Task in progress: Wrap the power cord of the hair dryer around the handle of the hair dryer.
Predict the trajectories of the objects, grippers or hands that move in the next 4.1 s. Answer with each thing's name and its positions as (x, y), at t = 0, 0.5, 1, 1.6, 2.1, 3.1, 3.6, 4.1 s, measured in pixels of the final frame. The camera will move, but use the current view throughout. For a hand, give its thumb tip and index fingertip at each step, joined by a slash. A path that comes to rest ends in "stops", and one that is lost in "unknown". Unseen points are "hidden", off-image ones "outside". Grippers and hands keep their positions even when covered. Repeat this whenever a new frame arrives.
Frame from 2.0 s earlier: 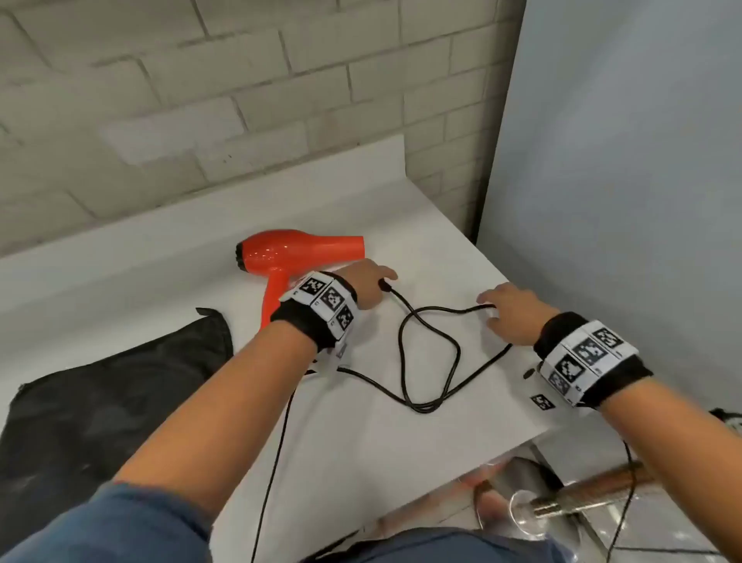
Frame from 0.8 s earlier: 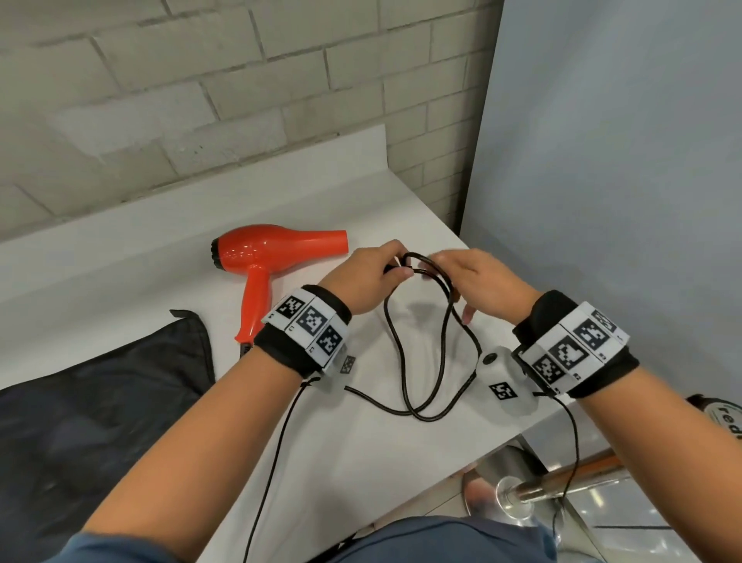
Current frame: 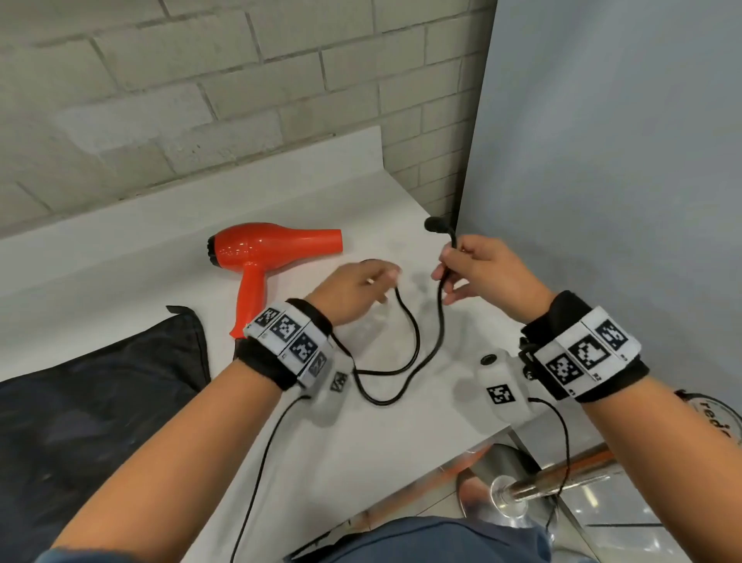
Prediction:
orange-red hair dryer: (260, 248) (260, 248) (260, 248) (260, 248) (256, 249) (280, 303) (271, 299) (276, 296)
black hair dryer power cord: (413, 337) (362, 312) (368, 301) (381, 331) (367, 315) (353, 297) (328, 293) (316, 263)
left hand: (393, 271)/(398, 269) (332, 269)/(345, 264) (314, 233)/(326, 218) (323, 323)/(325, 311) (278, 304)/(268, 265) (277, 258)/(272, 236) (218, 143)/(256, 160) (227, 156)/(249, 168)
right hand: (441, 250)/(442, 264) (392, 274)/(390, 285) (420, 272)/(415, 264) (431, 285)/(442, 276) (306, 321)/(287, 304) (283, 197)/(269, 206) (268, 156)/(255, 165) (265, 138)/(264, 142)

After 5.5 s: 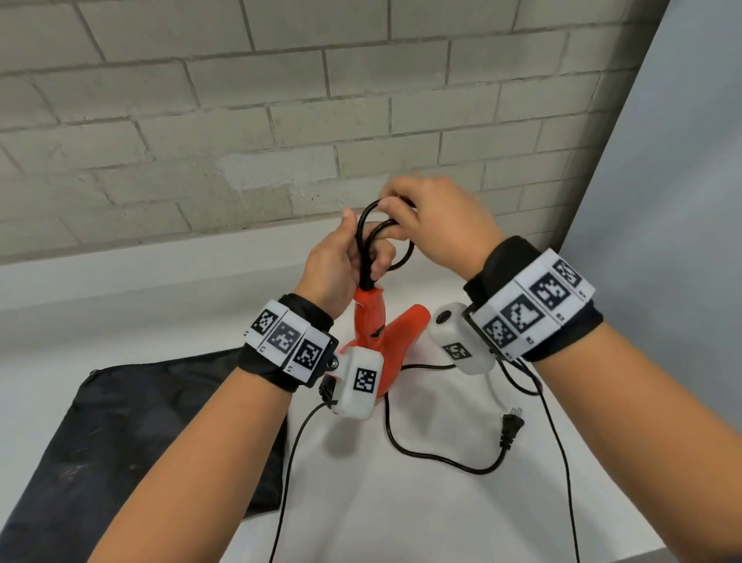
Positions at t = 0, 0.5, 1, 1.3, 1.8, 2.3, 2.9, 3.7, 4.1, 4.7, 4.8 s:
black hair dryer power cord: (388, 238) (374, 244) (372, 236) (374, 243) (386, 241) (388, 243) (380, 233) (395, 246) (391, 244) (387, 243) (382, 244)
left hand: (354, 208)/(408, 235) (352, 213)/(378, 224) (356, 217)/(380, 204) (368, 218)/(387, 209) (362, 211)/(406, 232) (365, 206)/(399, 233) (370, 214)/(392, 205) (380, 222)/(411, 243) (370, 224)/(398, 233) (365, 223)/(384, 210) (361, 221)/(381, 210)
right hand: (378, 195)/(379, 206) (398, 236)/(380, 227) (392, 331)/(381, 295) (434, 297)/(402, 285) (392, 205)/(396, 231) (410, 219)/(391, 222) (409, 306)/(397, 294) (405, 211)/(387, 220) (406, 215)/(393, 229) (413, 215)/(384, 207) (399, 219)/(378, 210)

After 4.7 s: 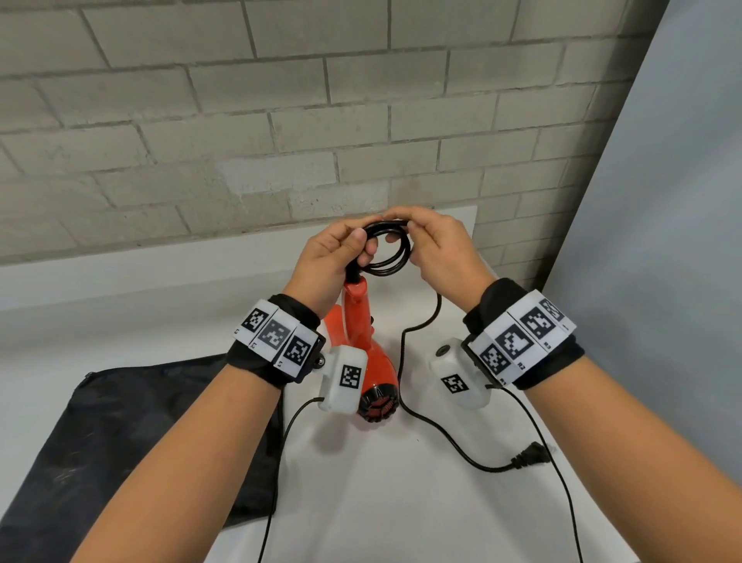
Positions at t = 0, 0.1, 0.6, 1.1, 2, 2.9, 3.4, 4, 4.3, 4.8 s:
orange-red hair dryer: (363, 346) (361, 345) (366, 356) (374, 360) (375, 356) (371, 353) (365, 345) (362, 342) stops
black hair dryer power cord: (385, 248) (379, 249) (385, 249) (399, 258) (407, 252) (403, 258) (389, 252) (383, 253) (371, 258) (368, 256)
left hand: (363, 229)/(382, 216) (359, 227)/(379, 216) (368, 240)/(369, 204) (374, 235)/(386, 213) (378, 231)/(388, 207) (386, 241)/(400, 227) (366, 230)/(384, 223) (358, 224)/(375, 223) (346, 227)/(360, 227) (344, 224)/(358, 224)
right hand: (411, 222)/(382, 213) (397, 225)/(376, 216) (404, 220)/(384, 211) (461, 294)/(449, 287) (482, 326)/(484, 334) (409, 245)/(429, 249) (400, 270)/(397, 271) (379, 295)/(374, 271) (394, 299)/(385, 312) (404, 248)/(394, 238)

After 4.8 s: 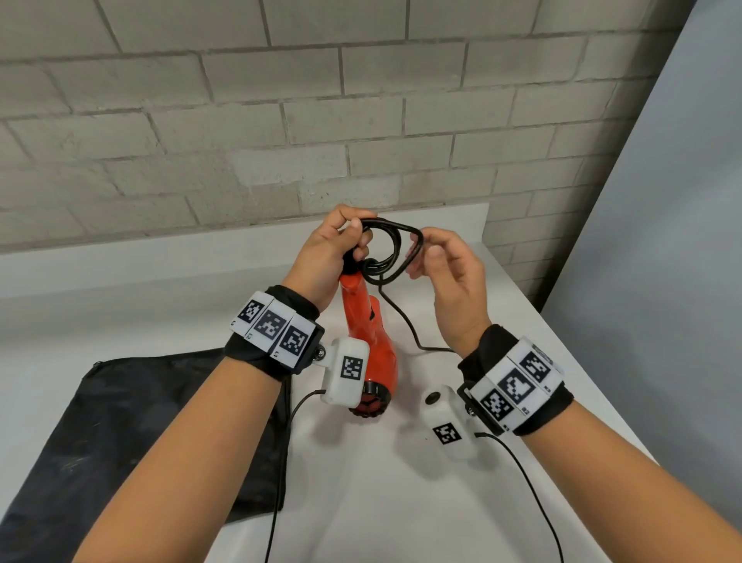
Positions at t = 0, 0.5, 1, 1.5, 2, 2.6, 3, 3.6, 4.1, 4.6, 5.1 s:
black hair dryer power cord: (384, 252) (375, 250) (375, 255) (386, 257) (384, 268) (392, 255) (390, 260) (390, 267) (387, 256) (388, 249) (386, 250)
left hand: (359, 219)/(374, 219) (356, 223)/(369, 223) (356, 227)/(371, 229) (373, 214)/(384, 228) (388, 244)/(400, 243) (378, 247)/(405, 223) (385, 237)/(395, 231) (393, 234)/(401, 241) (385, 230)/(402, 235) (367, 220)/(388, 224) (368, 215)/(392, 238)
right hand: (424, 245)/(412, 235) (390, 255)/(378, 263) (417, 282)/(387, 252) (385, 280)/(381, 272) (424, 259)/(396, 241) (424, 218)/(406, 225) (411, 235)/(398, 237) (403, 212)/(396, 215) (392, 203)/(389, 203) (386, 270)/(379, 254) (379, 279)/(365, 258)

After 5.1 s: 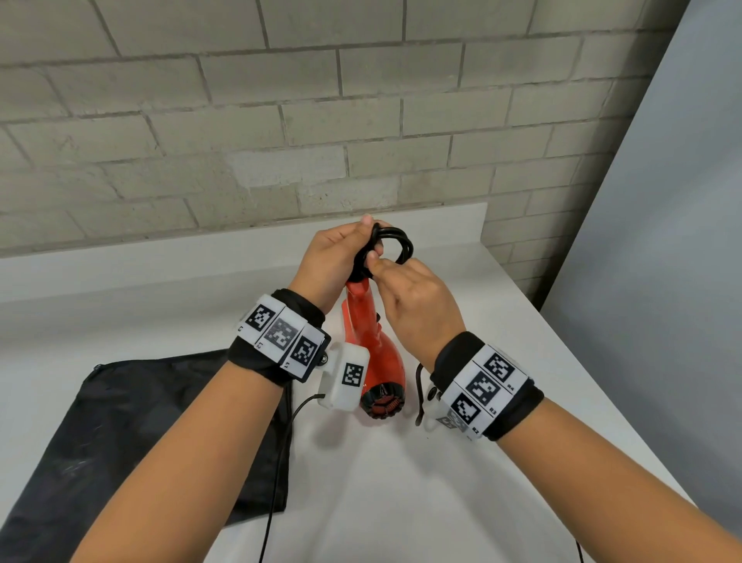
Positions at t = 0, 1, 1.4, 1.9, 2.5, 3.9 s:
black hair dryer power cord: (386, 250) (395, 257) (400, 258) (406, 264) stops
left hand: (367, 215)/(391, 237) (382, 224)/(399, 213) (384, 224)/(405, 223) (397, 225)/(418, 228) (395, 224)/(411, 242) (397, 221)/(410, 254)
right hand: (379, 278)/(365, 258) (513, 375)/(514, 370) (490, 290)/(480, 286) (418, 269)/(414, 261) (433, 278)/(430, 277) (403, 295)/(391, 266)

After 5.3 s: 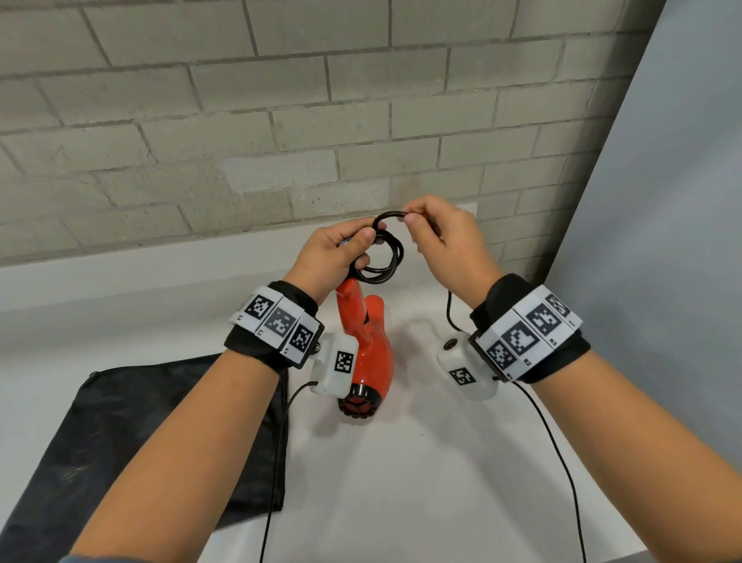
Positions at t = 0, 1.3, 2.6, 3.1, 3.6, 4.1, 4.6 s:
black hair dryer power cord: (378, 253) (387, 252) (395, 249) (399, 245) (377, 257) (387, 263) (388, 263)
left hand: (369, 229)/(384, 216) (369, 227)/(384, 224) (373, 222)/(379, 201) (378, 225)/(386, 208) (365, 225)/(382, 222) (377, 228)/(396, 236) (390, 233)/(401, 230)
right hand: (405, 212)/(395, 219) (471, 353)/(457, 362) (448, 342)/(452, 346) (379, 285)/(368, 277) (417, 311)/(404, 291) (410, 256)/(394, 262) (414, 226)/(404, 231)

